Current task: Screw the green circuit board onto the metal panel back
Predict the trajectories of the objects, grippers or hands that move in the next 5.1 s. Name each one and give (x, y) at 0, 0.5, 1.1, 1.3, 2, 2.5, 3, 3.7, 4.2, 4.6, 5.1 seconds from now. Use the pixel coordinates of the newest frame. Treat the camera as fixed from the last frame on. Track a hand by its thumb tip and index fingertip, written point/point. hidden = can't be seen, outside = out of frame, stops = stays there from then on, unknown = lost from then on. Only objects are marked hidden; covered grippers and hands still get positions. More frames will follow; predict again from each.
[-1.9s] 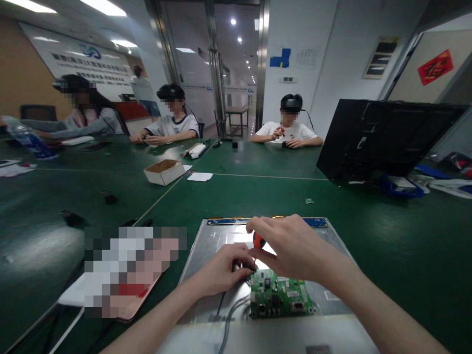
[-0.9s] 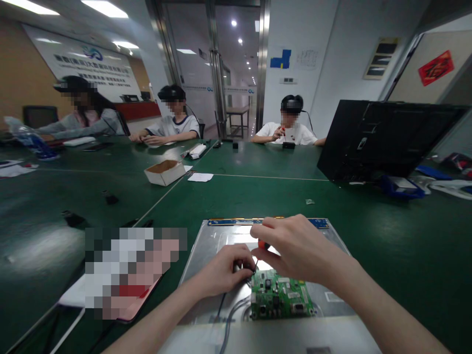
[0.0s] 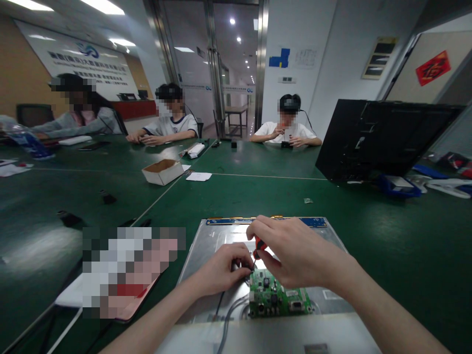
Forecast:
right hand: (262, 252)/(254, 246) (261, 254)/(255, 247) (258, 250)/(259, 246) (263, 257)/(257, 251) (262, 256)/(256, 250) (261, 253)/(256, 248) (266, 260)/(257, 253) (261, 254)/(257, 251) (266, 258)/(258, 255) (264, 262)/(260, 256) (266, 259)/(258, 250)

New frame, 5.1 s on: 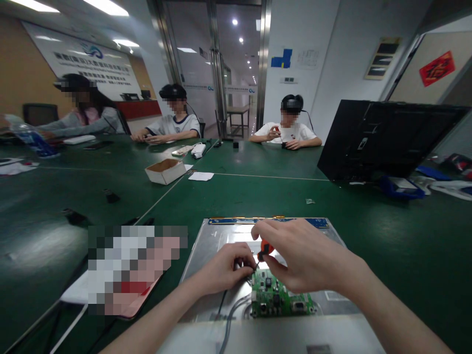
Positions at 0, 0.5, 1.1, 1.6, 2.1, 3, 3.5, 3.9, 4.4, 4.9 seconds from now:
left hand: (256, 272)/(256, 273) (255, 272)/(257, 273) (249, 270)/(256, 273) (249, 271)/(256, 273) (249, 271)/(256, 273) (251, 270)/(255, 275) (249, 270)/(256, 272) (247, 270)/(256, 271) (251, 269)/(255, 272) (253, 269)/(254, 272)
right hand: (268, 259)/(261, 249) (267, 256)/(260, 248) (266, 254)/(256, 245) (267, 253)/(262, 250) (270, 257)/(261, 251) (263, 253)/(263, 250) (259, 249)/(265, 245) (259, 247)/(264, 242) (257, 249)/(261, 244) (257, 250)/(260, 247)

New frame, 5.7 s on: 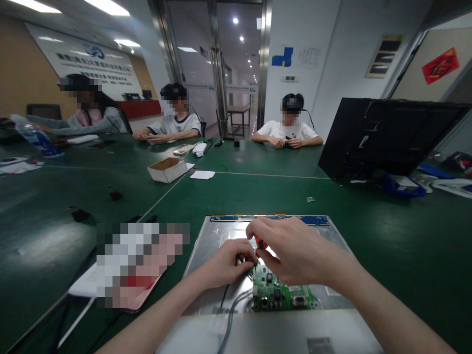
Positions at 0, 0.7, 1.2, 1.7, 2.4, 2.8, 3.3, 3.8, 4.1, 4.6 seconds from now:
red and black screwdriver: (261, 245) (262, 245) (265, 241) (262, 242) (264, 243) (265, 243) (267, 242) (269, 245) (271, 242) (269, 240)
right hand: (262, 251)/(255, 245) (261, 248)/(257, 244) (254, 244)/(262, 240) (253, 246)/(257, 238) (257, 244)/(262, 241) (254, 249)/(261, 241) (255, 247)/(264, 242) (261, 254)/(266, 246) (264, 243)/(268, 240) (255, 241)/(269, 241)

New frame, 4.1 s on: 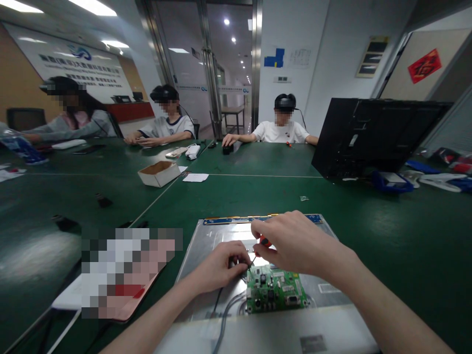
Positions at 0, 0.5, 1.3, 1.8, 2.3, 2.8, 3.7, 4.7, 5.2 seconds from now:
red and black screwdriver: (263, 244) (262, 242) (261, 244) (261, 242) (262, 241) (261, 243) (257, 246) stops
right hand: (257, 245)/(260, 242) (247, 244)/(262, 243) (259, 245)/(260, 241) (253, 243)/(258, 240) (253, 242)/(262, 242) (250, 248)/(259, 243) (257, 249)/(255, 241) stops

